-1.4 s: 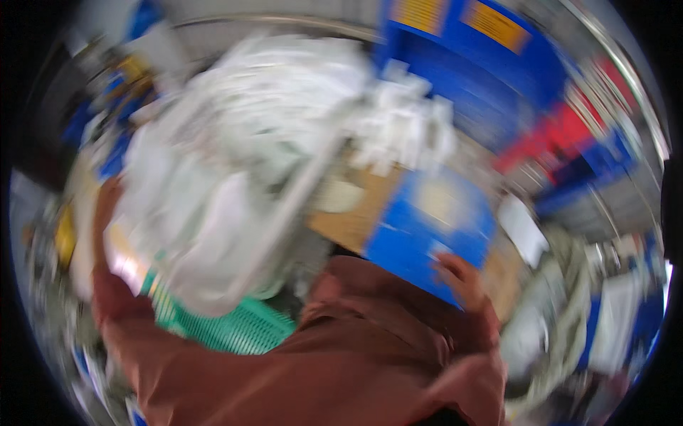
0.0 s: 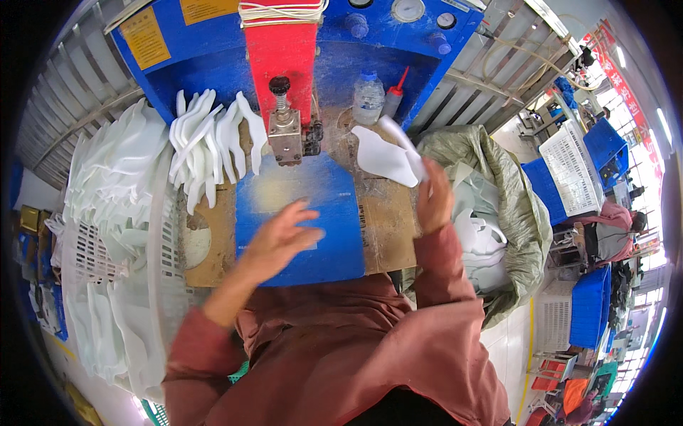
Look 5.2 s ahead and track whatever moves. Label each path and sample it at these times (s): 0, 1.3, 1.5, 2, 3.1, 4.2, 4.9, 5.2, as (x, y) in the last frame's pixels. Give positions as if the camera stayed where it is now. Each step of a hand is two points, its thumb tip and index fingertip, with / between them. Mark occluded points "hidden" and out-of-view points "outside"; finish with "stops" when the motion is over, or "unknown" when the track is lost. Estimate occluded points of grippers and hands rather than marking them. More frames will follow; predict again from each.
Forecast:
wide white winged fabric panel: (406, 147) (240, 224) (244, 220) (279, 203) (309, 196) (335, 219) (296, 254) (296, 254)
left hand: (315, 230)/(309, 201) (209, 232)/(199, 206) (213, 225)/(206, 199) (248, 208)/(245, 184) (268, 204)/(262, 175) (300, 224)/(301, 205) (181, 161)/(177, 152) (166, 151)/(165, 143)
right hand: (428, 181)/(425, 161) (294, 191)/(285, 186) (300, 190)/(291, 182) (337, 178)/(332, 167) (372, 175)/(367, 165) (397, 211)/(391, 198) (376, 243)/(375, 233) (368, 242)/(367, 231)

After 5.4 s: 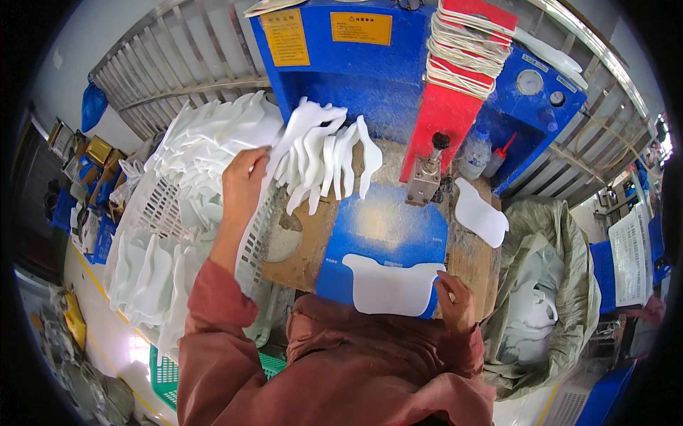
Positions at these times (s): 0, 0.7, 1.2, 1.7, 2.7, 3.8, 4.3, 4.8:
curved white foam strip: (292, 132) (390, 306) (394, 298) (388, 284) (385, 278) (393, 280) stops
left hand: (265, 162)/(267, 150) (348, 296)/(359, 288) (345, 282)/(347, 271) (343, 271)/(343, 262) (344, 260)/(343, 254) (373, 271)/(376, 260) (374, 279)/(376, 268) (374, 277)/(377, 262)
right hand: (439, 286)/(441, 274) (405, 322)/(395, 300) (398, 320)/(395, 288) (392, 303)/(388, 275) (383, 291)/(381, 269) (426, 281)/(426, 272) (428, 270)/(427, 266) (424, 268)/(425, 264)

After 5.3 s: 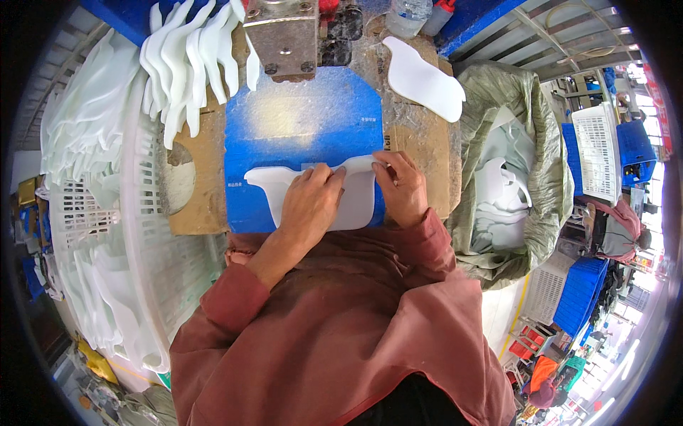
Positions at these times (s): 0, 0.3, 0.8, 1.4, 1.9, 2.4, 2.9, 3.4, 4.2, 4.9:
wide white winged fabric panel: (344, 206) (344, 206) (344, 206) (344, 206) (344, 206) (344, 206) (343, 202) (323, 190) (196, 328) hidden
curved white foam strip: (317, 180) (318, 180) (317, 180) (318, 179) (317, 178) (319, 175) (319, 175) (327, 165) (218, 257) hidden
left hand: (338, 191)/(341, 171) (338, 195)/(342, 171) (339, 194)/(341, 170) (339, 192)/(341, 171) (340, 191)/(342, 169) (341, 183)/(343, 166) (339, 184)/(344, 167) (345, 181)/(347, 167) (188, 302)/(181, 282) (78, 304)/(68, 297)
right hand: (375, 168)/(377, 158) (378, 168)/(381, 160) (382, 161)/(383, 158) (384, 159)/(389, 157) (382, 155)/(386, 154) (403, 147)/(393, 141) (372, 165)/(377, 143) (388, 152)/(382, 136) (304, 234)/(282, 187) (330, 202)/(320, 183)

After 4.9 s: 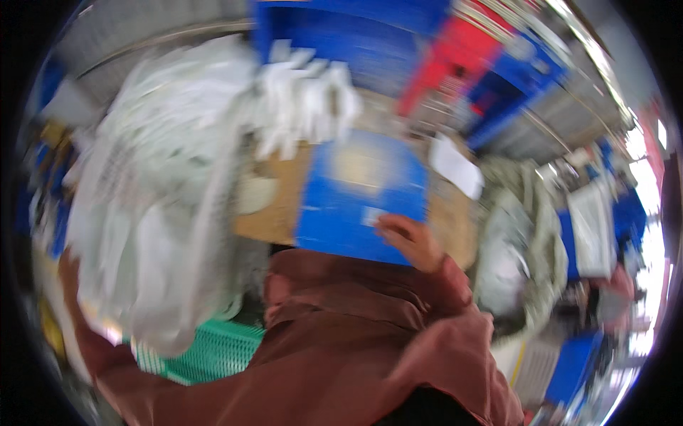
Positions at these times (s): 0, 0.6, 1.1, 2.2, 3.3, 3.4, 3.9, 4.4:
wide white winged fabric panel: (456, 167) (446, 167) (443, 167) (379, 212) (348, 178) (356, 175) (396, 171) (381, 162)
left hand: (74, 258)/(67, 245) (89, 206)/(86, 188) (246, 180)/(255, 152) (339, 221)/(342, 201) (296, 186)/(291, 154) (306, 182)/(300, 149) (351, 172)/(347, 142) (333, 164)/(328, 137)
right hand: (389, 236)/(381, 223) (465, 185)/(470, 190) (459, 182)/(475, 180) (430, 212)/(425, 197) (402, 165)/(396, 148) (409, 163)/(404, 147) (443, 165)/(441, 153) (433, 153)/(428, 147)

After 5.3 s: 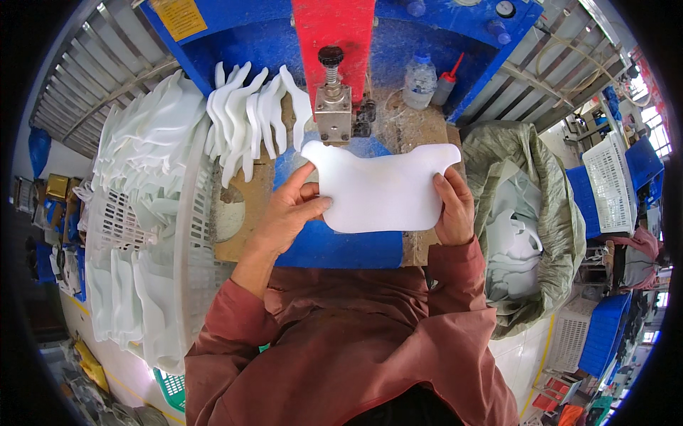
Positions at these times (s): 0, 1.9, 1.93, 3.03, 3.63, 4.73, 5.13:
wide white winged fabric panel: (382, 192) (350, 244) stops
curved white foam strip: (301, 105) (307, 98) (307, 99) (295, 112) (287, 135) (349, 254) (348, 273)
left hand: (328, 200)/(319, 160) (298, 134)/(303, 123) (297, 134)/(303, 124) (295, 145)/(287, 137) (291, 164)/(285, 158) (305, 260)/(312, 251) (320, 268)/(329, 259)
right hand: (438, 177)/(433, 164) (419, 238)/(424, 240) (420, 238)/(425, 239) (389, 251)/(388, 242) (382, 250)/(382, 245) (351, 278)/(336, 255) (362, 293)/(345, 262)

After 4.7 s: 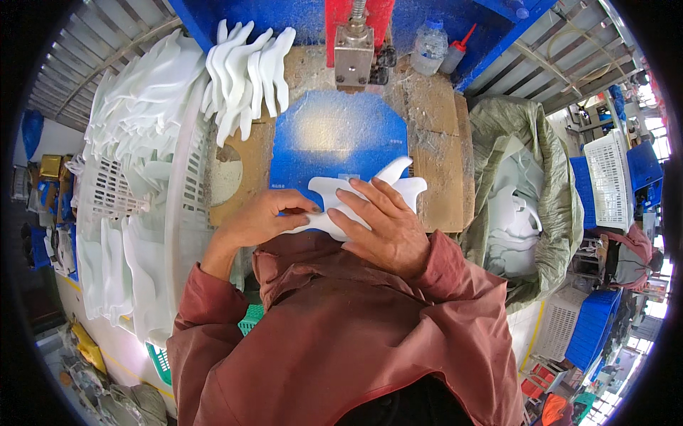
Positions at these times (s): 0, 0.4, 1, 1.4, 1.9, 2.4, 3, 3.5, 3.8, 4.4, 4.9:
curved white foam strip: (355, 213) (354, 233) (366, 217) (365, 205) (363, 202) (364, 202) (363, 201) (364, 201) (374, 202) stops
left hand: (306, 220)/(313, 211) (322, 228)/(331, 220) (308, 204)/(310, 192) (311, 191)/(310, 179) (312, 189)/(311, 178) (312, 188)/(308, 181) (306, 187)/(302, 180) (349, 191)/(353, 177) (355, 201)/(354, 188) stops
right hand: (355, 240)/(341, 213) (365, 257)/(350, 223) (374, 234)/(364, 202) (371, 221)/(362, 190) (369, 217)/(361, 190) (367, 215)/(361, 188) (368, 213)/(357, 191) (372, 212)/(366, 192) (410, 196)/(408, 186) (408, 185)/(408, 178) (408, 183)/(408, 176)

